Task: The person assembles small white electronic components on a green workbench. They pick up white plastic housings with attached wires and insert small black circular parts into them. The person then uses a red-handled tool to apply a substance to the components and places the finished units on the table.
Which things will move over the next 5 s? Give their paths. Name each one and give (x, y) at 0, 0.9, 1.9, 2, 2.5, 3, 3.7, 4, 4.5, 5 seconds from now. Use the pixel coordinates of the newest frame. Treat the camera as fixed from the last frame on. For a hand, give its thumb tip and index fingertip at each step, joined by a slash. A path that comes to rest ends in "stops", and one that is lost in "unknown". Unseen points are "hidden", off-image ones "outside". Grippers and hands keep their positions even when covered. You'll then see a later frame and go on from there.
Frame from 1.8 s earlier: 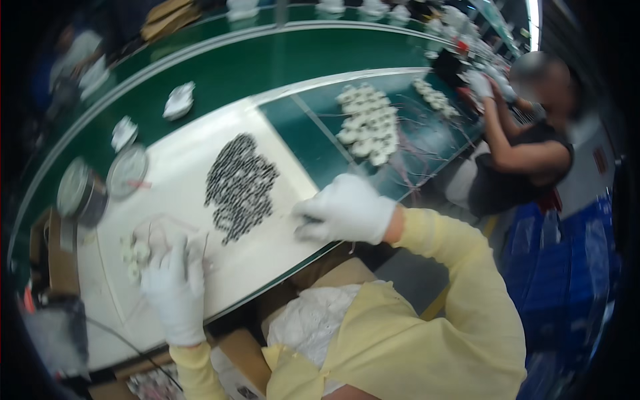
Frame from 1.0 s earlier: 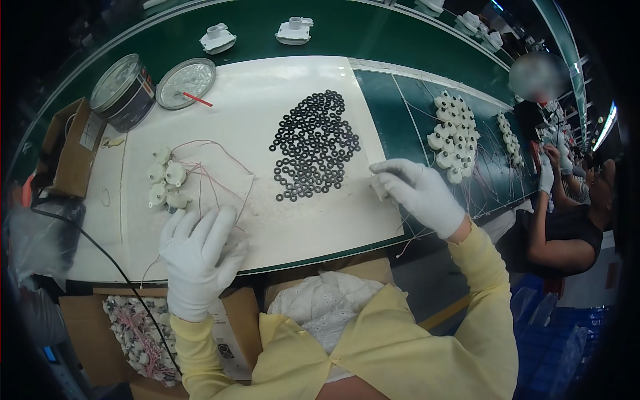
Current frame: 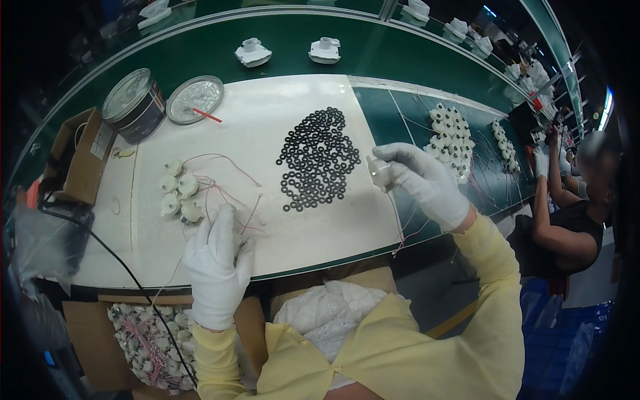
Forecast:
white round motor with wires: (379, 171) (368, 159) (367, 173) (380, 162) (461, 203) (505, 162) (463, 133) (460, 135) (473, 135) (473, 135)
white round motor with wires: (240, 243) (241, 244) (238, 238) (240, 238) (235, 240) (233, 242) (222, 242) (221, 245) (209, 243) (208, 252)
left hand: (240, 240)/(227, 200) (243, 246)/(233, 208) (240, 238)/(235, 204) (240, 239)/(237, 203) (241, 237)/(235, 205) (236, 239)/(231, 208) (230, 242)/(221, 211) (224, 234)/(204, 204) (208, 229)/(191, 202) (226, 236)/(180, 196)
right hand: (389, 167)/(373, 154) (367, 157)/(366, 150) (368, 168)/(365, 169) (389, 147)/(373, 155) (479, 176)/(445, 208) (505, 142)/(495, 160) (463, 121)/(461, 130) (464, 121)/(462, 124) (505, 132)/(495, 127) (266, 271)/(264, 229)

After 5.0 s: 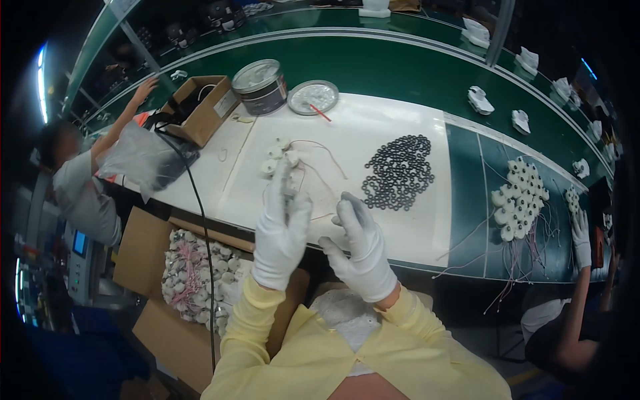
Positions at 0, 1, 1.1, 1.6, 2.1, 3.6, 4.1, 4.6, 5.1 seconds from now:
white round motor with wires: (288, 205) (488, 238) (486, 242) (453, 210) (455, 200) (442, 187) (440, 197) (449, 197) (448, 200)
white round motor with wires: hidden (263, 162) (272, 167) (282, 178) (284, 179) (287, 184) (278, 187) stops
left hand: (306, 199)/(284, 159) (285, 168)/(278, 157) (282, 174)/(275, 163) (281, 180)/(277, 166) (282, 181)/(276, 170) (283, 183)/(280, 174) (278, 187)/(274, 178) stops
right hand: (325, 241)/(336, 202) (512, 220)/(463, 206) (484, 212)/(463, 199) (446, 221)/(443, 188) (450, 184)/(445, 181) (436, 185)/(443, 181) (438, 202)/(442, 193) (452, 203)/(450, 193) (447, 205)/(449, 195)

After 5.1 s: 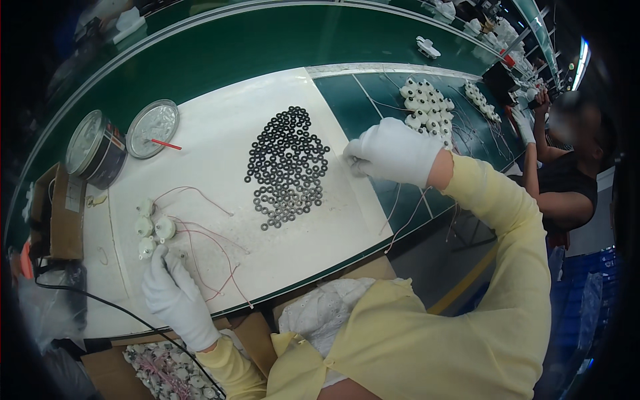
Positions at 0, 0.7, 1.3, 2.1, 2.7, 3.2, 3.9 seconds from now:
white round motor with wires: (355, 162) (485, 199) (440, 108) (450, 114) stops
white round motor with wires: (176, 259) (167, 256) (168, 273) (141, 301) (454, 240) (455, 241) (407, 185)
left hand: (170, 260)/(160, 248) (170, 254)/(155, 246) (176, 262)/(169, 261) (125, 307)/(109, 269) (409, 244)/(415, 218) (169, 205)/(150, 187) (185, 236)/(178, 228)
right hand: (357, 170)/(354, 156) (492, 175)/(475, 195) (447, 104)/(443, 107) (465, 110)/(471, 97) (424, 261)/(450, 192) (473, 213)/(431, 202) (388, 186)/(386, 168)

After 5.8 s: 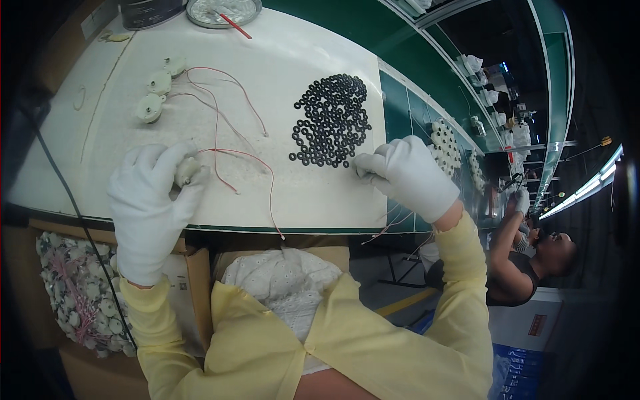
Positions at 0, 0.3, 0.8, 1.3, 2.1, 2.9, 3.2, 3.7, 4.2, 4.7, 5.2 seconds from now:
white round motor with wires: (364, 168) (367, 171) (456, 196) (449, 178) hidden hidden hidden hidden hidden hidden hidden
white round motor with wires: (188, 172) (186, 171) (159, 173) (141, 176) (182, 229) (384, 215) (389, 225) (385, 223) (372, 177) (364, 168) (355, 163)
white round motor with wires: (175, 65) (175, 65) (175, 65) (175, 65) (175, 65) (172, 60) (171, 59) (187, 51) (173, 223) (194, 220) (194, 220)
left hand: (195, 172)/(188, 147) (191, 173)/(188, 146) (170, 177)/(166, 149) (150, 173)/(148, 150) (187, 205)/(189, 199) (175, 61)/(159, 55) (182, 54)/(164, 59) (179, 50)/(182, 16) (182, 213)/(178, 210) (202, 200)/(202, 199) (202, 202)/(202, 198)
right hand: (372, 175)/(364, 165) (371, 168)/(367, 156) (471, 197)/(452, 181) (458, 175)/(458, 167) (488, 183)/(500, 173) (388, 175)/(378, 215) (391, 186)/(383, 227) (410, 208)/(369, 204) (379, 180)/(369, 161) (365, 174)/(361, 157) (367, 171)/(356, 165)

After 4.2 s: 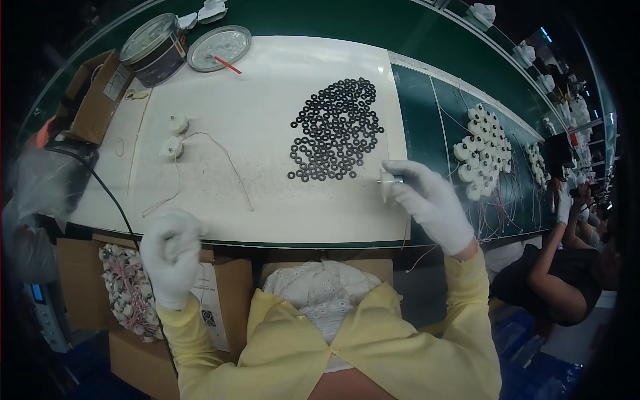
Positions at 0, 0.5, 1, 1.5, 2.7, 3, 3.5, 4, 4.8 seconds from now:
white round motor with wires: (390, 185) (380, 177) (367, 173) (385, 200) (504, 183) (492, 174) (496, 172) hidden hidden
white round motor with wires: (182, 240) (211, 238) (212, 238) (205, 240) (168, 219) (163, 215) hidden hidden (403, 205)
white round motor with wires: (172, 148) (172, 148) (172, 148) (172, 148) (172, 148) (172, 148) (172, 148) (172, 148) (200, 128)
left hand: (192, 233)/(190, 231) (219, 221)/(215, 220) (219, 222)/(214, 220) (219, 224)/(213, 222) (180, 200)/(182, 204) (171, 196)/(175, 201) (179, 200)/(176, 198) (457, 250)/(474, 201) (207, 120)/(195, 118)
right hand: (394, 188)/(386, 168) (381, 183)/(374, 165) (380, 180)/(366, 175) (397, 203)/(386, 199) (507, 178)/(505, 171) (500, 175)/(501, 163) (503, 176)/(506, 163) (486, 203)/(457, 177) (410, 195)/(398, 185)

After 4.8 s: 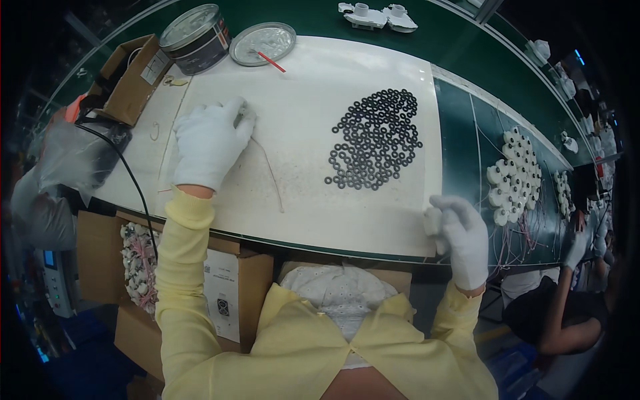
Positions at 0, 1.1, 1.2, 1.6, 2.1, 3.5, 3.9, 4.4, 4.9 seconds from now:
white round motor with wires: (433, 221) (413, 191) (414, 202) (441, 189) (447, 192) (526, 213) hidden hidden hidden
white round motor with wires: (240, 122) (247, 195) (248, 195) (249, 195) (243, 197) (232, 190) (222, 189) (319, 228) (451, 275)
white round motor with wires: (209, 140) (209, 140) (209, 140) (209, 140) (209, 140) (209, 140) (209, 140) (209, 140) (225, 160)
left hand: (246, 114)/(234, 110) (268, 186)/(256, 185) (267, 188)/(255, 184) (264, 188)/(255, 182) (256, 187)/(250, 180) (237, 179)/(233, 179) (229, 180)/(227, 178) (372, 324)/(359, 307) (229, 128)/(212, 115)
right hand: (441, 212)/(430, 201) (405, 185)/(419, 185) (406, 200)/(421, 195) (438, 189)/(442, 180) (487, 198)/(519, 142) (519, 226)/(527, 202) (525, 222)/(525, 206) (530, 305)/(532, 265) (466, 236)/(429, 247)

